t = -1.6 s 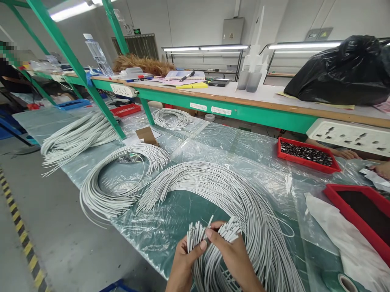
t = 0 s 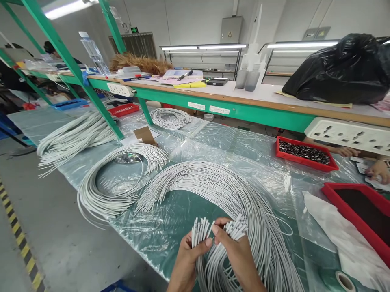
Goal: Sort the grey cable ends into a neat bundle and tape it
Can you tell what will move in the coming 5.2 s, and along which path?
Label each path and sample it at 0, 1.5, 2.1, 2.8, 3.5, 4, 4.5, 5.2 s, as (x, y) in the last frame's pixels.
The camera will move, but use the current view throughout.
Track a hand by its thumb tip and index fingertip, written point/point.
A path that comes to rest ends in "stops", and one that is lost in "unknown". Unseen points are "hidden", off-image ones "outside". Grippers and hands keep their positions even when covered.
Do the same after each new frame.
left hand: (212, 237)/(207, 241) (211, 237)/(209, 243) (206, 234)/(204, 248) (208, 238)/(207, 234) (211, 235)/(209, 231) (211, 238)/(209, 241) (206, 233)/(202, 241) (204, 235)/(201, 250)
right hand: (215, 222)/(215, 225) (208, 226)/(211, 227) (209, 227)/(211, 228) (208, 227)/(209, 227) (207, 229)/(209, 230) (212, 226)/(213, 226) (220, 223)/(222, 230) (215, 222)/(215, 232)

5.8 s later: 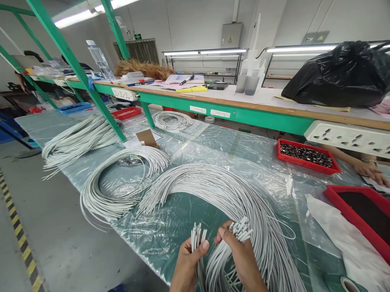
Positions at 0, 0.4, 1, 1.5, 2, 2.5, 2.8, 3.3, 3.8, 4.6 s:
left hand: (208, 239)/(206, 248) (208, 240)/(207, 252) (207, 237)/(204, 245) (199, 236)/(198, 240) (212, 239)/(207, 234) (209, 238)/(210, 242) (209, 238)/(210, 239) (208, 237)/(206, 241) (206, 238)/(205, 237) (208, 239)/(207, 240)
right hand: (219, 225)/(222, 237) (213, 228)/(215, 233) (211, 229)/(214, 235) (220, 235)/(225, 224) (216, 234)/(217, 233) (221, 232)/(224, 236) (214, 232)/(215, 230) (221, 230)/(224, 235) (218, 231)/(220, 234) (220, 231)/(223, 236)

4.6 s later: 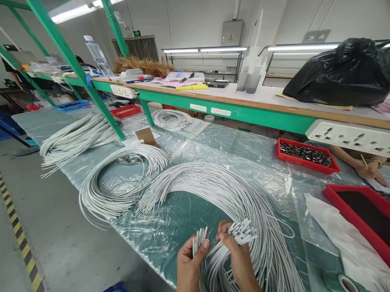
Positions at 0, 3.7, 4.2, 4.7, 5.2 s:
left hand: (208, 237)/(207, 239) (231, 217)/(236, 212) unknown

